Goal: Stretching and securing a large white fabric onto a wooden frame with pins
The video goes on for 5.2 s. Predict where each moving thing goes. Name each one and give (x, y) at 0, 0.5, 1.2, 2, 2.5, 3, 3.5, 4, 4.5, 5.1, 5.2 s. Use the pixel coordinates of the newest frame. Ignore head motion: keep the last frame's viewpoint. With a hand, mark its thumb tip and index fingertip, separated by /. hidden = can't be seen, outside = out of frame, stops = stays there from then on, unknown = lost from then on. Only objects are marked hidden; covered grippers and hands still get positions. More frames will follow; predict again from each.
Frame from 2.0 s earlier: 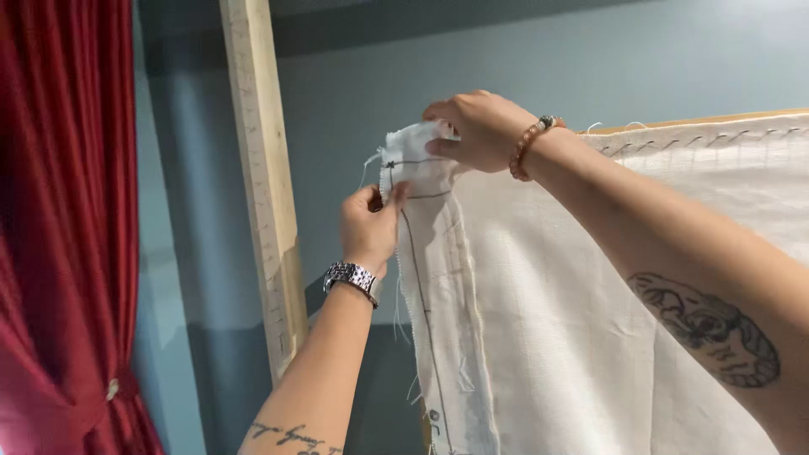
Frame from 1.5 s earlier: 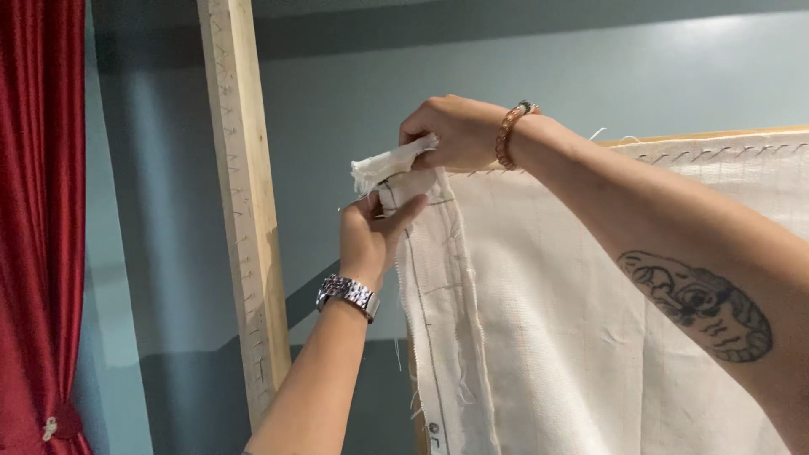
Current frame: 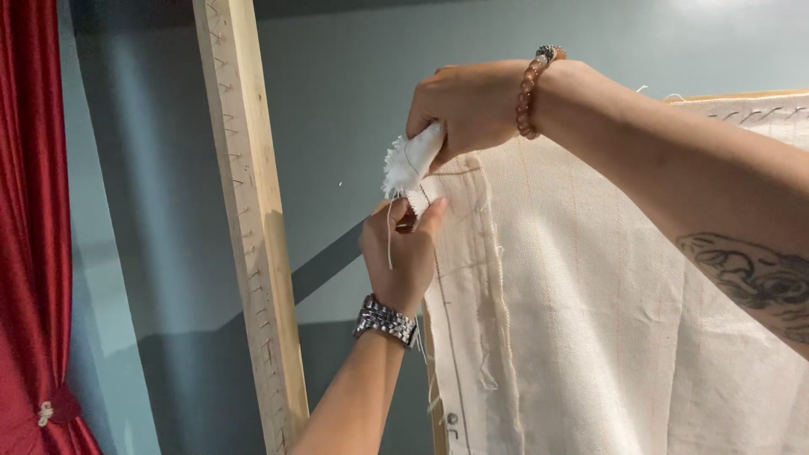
large white fabric: (600, 297) (582, 291) (577, 296) (578, 306) (604, 304) (602, 316) (588, 309) (586, 305) (593, 303) (623, 290) (621, 290)
left hand: (438, 202)/(404, 240) (418, 202)/(383, 235) (418, 206)/(380, 236) (419, 209)/(374, 234) (414, 212)/(422, 208) (433, 212)/(419, 204) (419, 219)/(405, 213) (391, 165)/(382, 133) (370, 124)/(375, 128) (417, 210)/(396, 192) (417, 211)/(399, 195)
right hand: (424, 171)/(458, 149) (416, 171)/(441, 165) (428, 201)/(434, 172) (398, 116)/(387, 100) (435, 205)/(430, 189) (433, 217)/(429, 193) (430, 196)/(439, 177) (425, 89)/(417, 109) (427, 59)/(425, 71) (436, 214)/(432, 203) (435, 216)/(434, 203)

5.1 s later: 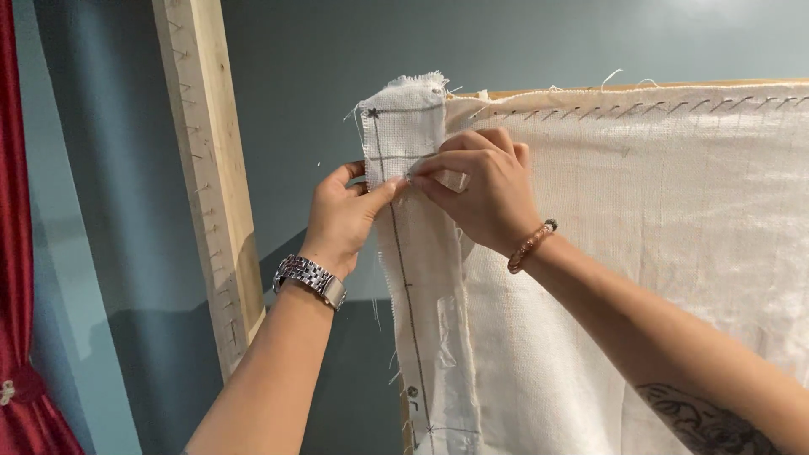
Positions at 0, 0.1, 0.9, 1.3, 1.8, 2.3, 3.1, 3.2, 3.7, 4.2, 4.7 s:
large white fabric: (594, 259) (593, 260) (594, 268) (597, 270) (584, 271) (585, 273) (594, 290) (595, 295) (598, 303) (597, 310) (595, 313)
left hand: (404, 181)/(383, 164) (404, 182)/(387, 167) (410, 188)/(387, 175) (414, 207)/(394, 190) (399, 215)/(380, 201) (408, 234)/(385, 218) (409, 256)/(388, 237) (414, 264)/(393, 243) (418, 280)/(392, 259) (416, 299)/(393, 278) (423, 314)/(397, 293)
right hand: (422, 184)/(419, 174) (421, 187)/(420, 174) (422, 190)/(421, 178) (426, 208)/(423, 198) (420, 212)/(420, 200) (422, 232)/(421, 222) (423, 261)/(423, 257) (426, 268)/(425, 259) (428, 287)/(430, 280) (432, 301)/(432, 293) (433, 317)/(435, 308)

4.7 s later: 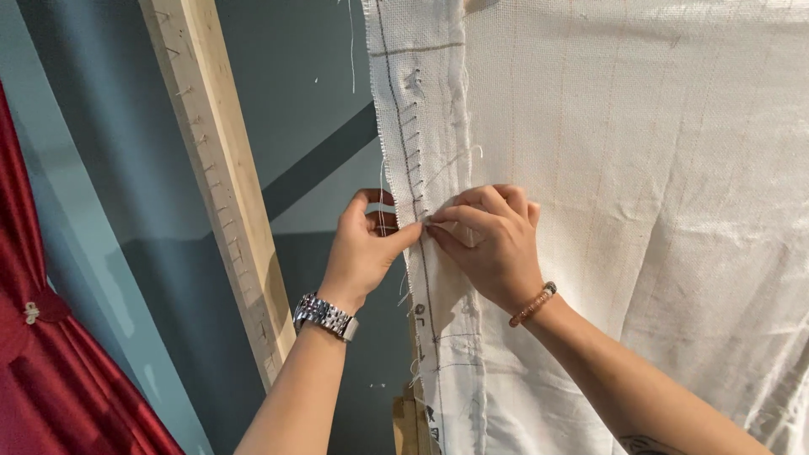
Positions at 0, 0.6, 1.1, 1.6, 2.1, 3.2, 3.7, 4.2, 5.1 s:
large white fabric: (607, 221) (607, 221) (606, 223) (600, 233) (603, 231) (602, 244) (609, 258) (603, 264) (593, 274)
left hand: (425, 226)/(398, 206) (435, 254)/(411, 228) (413, 249)/(395, 236) (417, 261)/(396, 238) (425, 272)/(403, 248) (420, 285)/(403, 267) (422, 294)/(403, 278) (413, 304)/(397, 286) (422, 315)/(404, 300)
right hand: (436, 230)/(438, 220) (433, 246)/(430, 233) (429, 245)/(429, 235) (431, 252)/(433, 249) (436, 266)/(433, 262) (432, 276)/(434, 275) (429, 289)/(434, 286) (430, 295)/(427, 292) (437, 309)/(434, 305)

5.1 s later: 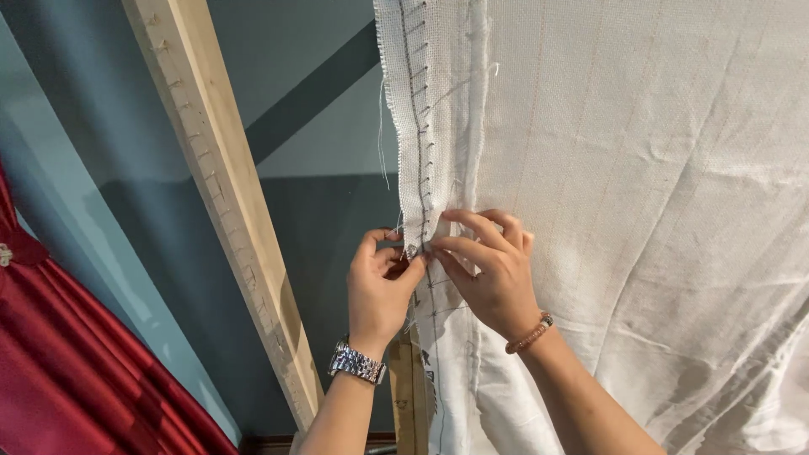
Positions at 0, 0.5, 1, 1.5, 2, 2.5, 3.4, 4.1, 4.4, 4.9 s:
large white fabric: (613, 215) (614, 218) (609, 220) (613, 220) (606, 226) (607, 225) (615, 239) (606, 240) stops
left hand: (423, 258)/(403, 242) (430, 272)/(407, 245) (422, 268)/(406, 246) (418, 263)/(402, 252) (420, 281)/(402, 264) (423, 293)/(406, 276) (425, 299)/(404, 283) (427, 311)/(406, 289) stops
right hand: (439, 251)/(436, 247) (437, 248)/(437, 248) (436, 248)/(438, 248) (436, 259)/(439, 261) (438, 263)/(438, 259) (440, 283)/(439, 283) (449, 296)/(447, 290) (442, 299)/(436, 299) stops

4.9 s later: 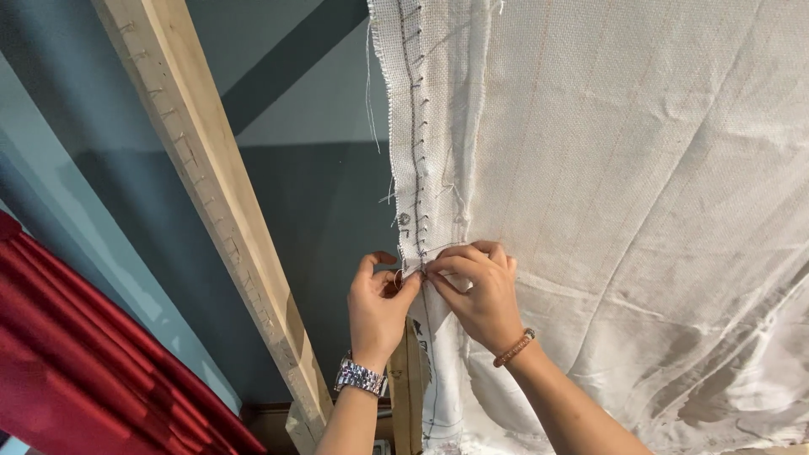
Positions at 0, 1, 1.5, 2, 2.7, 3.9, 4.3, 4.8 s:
large white fabric: (607, 209) (604, 214) (604, 218) (598, 218) (607, 217) (601, 221) stops
left hand: (417, 279)/(396, 263) (423, 292)/(404, 280) (430, 300)/(406, 282) (423, 301)/(409, 291) (426, 309)/(408, 299) (427, 323)/(403, 303) (421, 319)/(401, 302) (428, 334)/(414, 331)
right hand: (432, 277)/(430, 272) (434, 283)/(434, 280) (433, 289)/(437, 287) (432, 302)/(434, 300) (434, 309)/(436, 306) (433, 317)/(433, 313) (433, 315)/(437, 311) (436, 326)/(443, 324)

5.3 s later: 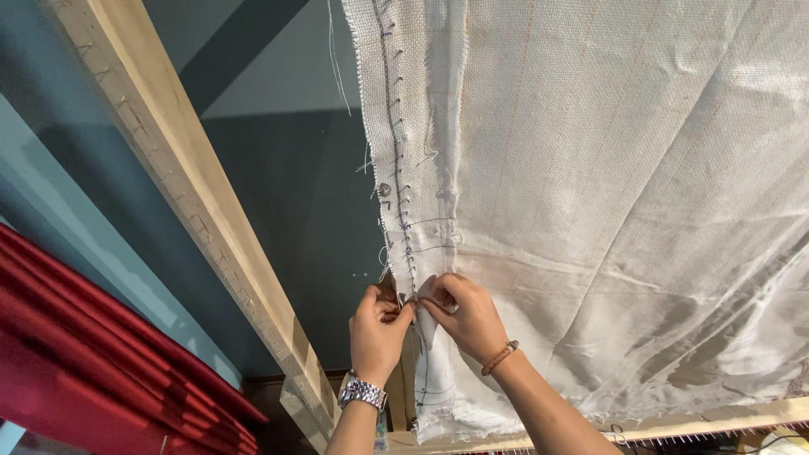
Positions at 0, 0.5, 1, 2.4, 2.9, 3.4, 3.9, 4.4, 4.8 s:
large white fabric: (594, 192) (593, 196) (590, 199) (588, 210) (586, 207) (579, 206) (579, 208) (574, 210) (573, 214)
left hand: (410, 304)/(394, 306) (411, 313)/(393, 318) (418, 327)/(401, 331) (412, 324)/(407, 328) (412, 327)/(404, 328) (414, 329)/(404, 337) (416, 334)/(400, 344) (410, 338)/(400, 345) (414, 346)/(401, 355)
right hand: (423, 302)/(439, 304) (425, 310)/(448, 309) (429, 319)/(448, 319) (426, 323)/(442, 328) (424, 327)/(437, 321) (421, 329)/(436, 324) (424, 334)/(438, 328) (424, 338)/(442, 336) (423, 341)/(440, 338)

